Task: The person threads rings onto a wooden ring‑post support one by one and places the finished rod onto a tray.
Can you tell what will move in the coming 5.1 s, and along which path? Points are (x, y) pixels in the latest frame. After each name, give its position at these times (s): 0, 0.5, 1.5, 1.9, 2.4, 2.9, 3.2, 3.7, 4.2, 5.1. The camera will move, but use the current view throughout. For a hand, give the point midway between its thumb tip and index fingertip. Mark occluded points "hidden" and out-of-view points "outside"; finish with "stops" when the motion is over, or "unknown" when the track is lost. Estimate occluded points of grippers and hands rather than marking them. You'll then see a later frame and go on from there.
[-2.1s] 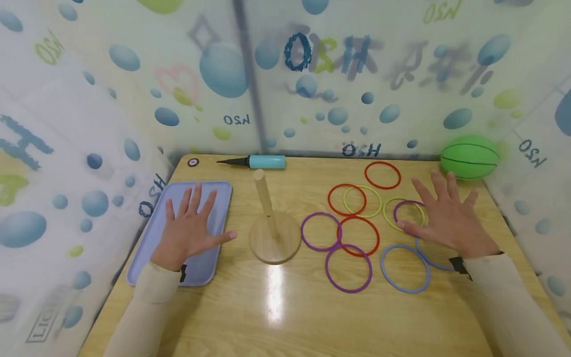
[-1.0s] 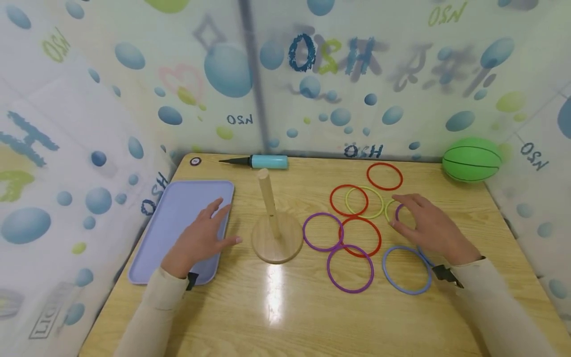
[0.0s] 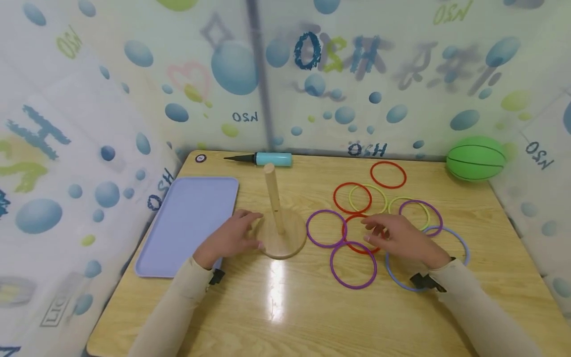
purple plastic ring: (353, 265) (353, 265) (354, 259) (347, 242) (331, 222) (303, 186) (280, 180) (277, 202) (283, 223) (296, 230)
right hand: (359, 232) (353, 243) (356, 240) (354, 225) (345, 205) (323, 175) (302, 171) (294, 192) (296, 211) (306, 221)

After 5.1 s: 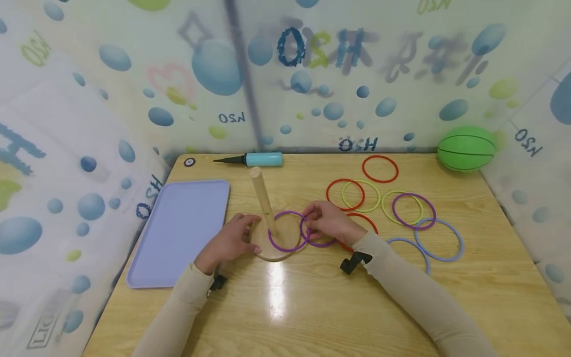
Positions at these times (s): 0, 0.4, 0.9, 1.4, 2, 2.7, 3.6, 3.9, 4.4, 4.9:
purple plastic ring: (320, 228) (320, 228) (325, 226) (326, 226) (331, 223) (335, 211) (326, 198) (321, 189) (287, 178) (269, 185)
right hand: (299, 221) (304, 219) (325, 204) (331, 209) (333, 208) (342, 199) (341, 184) (338, 175) (307, 163) (287, 172)

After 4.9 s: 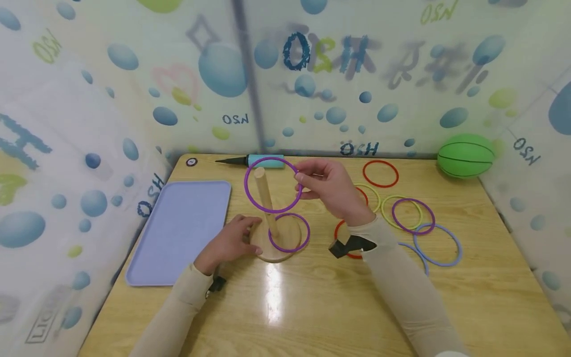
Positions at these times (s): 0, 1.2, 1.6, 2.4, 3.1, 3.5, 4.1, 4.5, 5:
purple plastic ring: (273, 185) (288, 227) (290, 231) stops
right hand: (291, 174) (297, 213) (298, 219) (310, 215) (356, 185) (358, 189) (358, 192) (361, 189) (360, 185)

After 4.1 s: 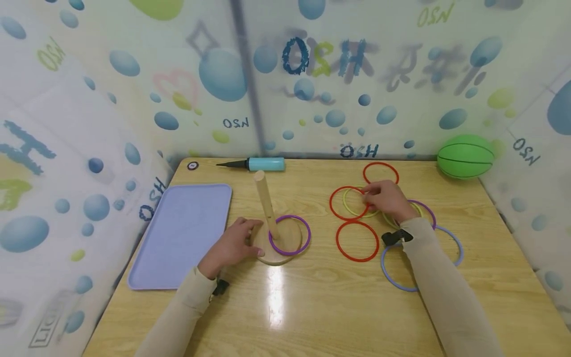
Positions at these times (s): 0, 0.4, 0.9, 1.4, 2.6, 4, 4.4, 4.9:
red plastic ring: (349, 202) (351, 200) (349, 196) (342, 186) (277, 196) (291, 230) stops
right hand: (358, 194) (361, 191) (360, 187) (355, 176) (292, 184) (298, 218) (299, 220) (313, 215)

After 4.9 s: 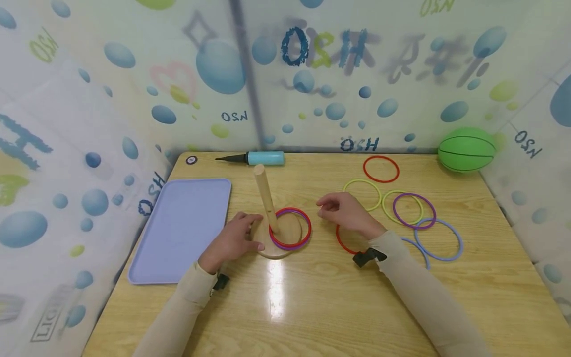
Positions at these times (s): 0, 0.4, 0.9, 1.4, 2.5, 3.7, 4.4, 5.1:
red plastic ring: (357, 234) (357, 234) (357, 234) (357, 235) (348, 219) (305, 183) (276, 183) (285, 211)
right hand: (313, 210) (338, 206) (361, 212) (361, 220) (357, 206) (322, 170) (292, 173) (296, 198)

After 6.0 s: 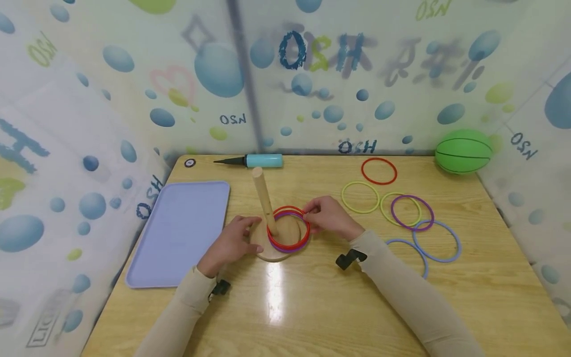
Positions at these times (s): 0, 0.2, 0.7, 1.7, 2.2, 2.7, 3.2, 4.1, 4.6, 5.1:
yellow plastic ring: (360, 197) (360, 197) (360, 197) (360, 197) (360, 197) (361, 202) (353, 198) (336, 191) (319, 185) (280, 173)
right hand: (298, 216) (299, 217) (309, 212) (359, 179) (365, 185) (365, 189) (361, 187) (348, 179) (335, 171) (304, 162)

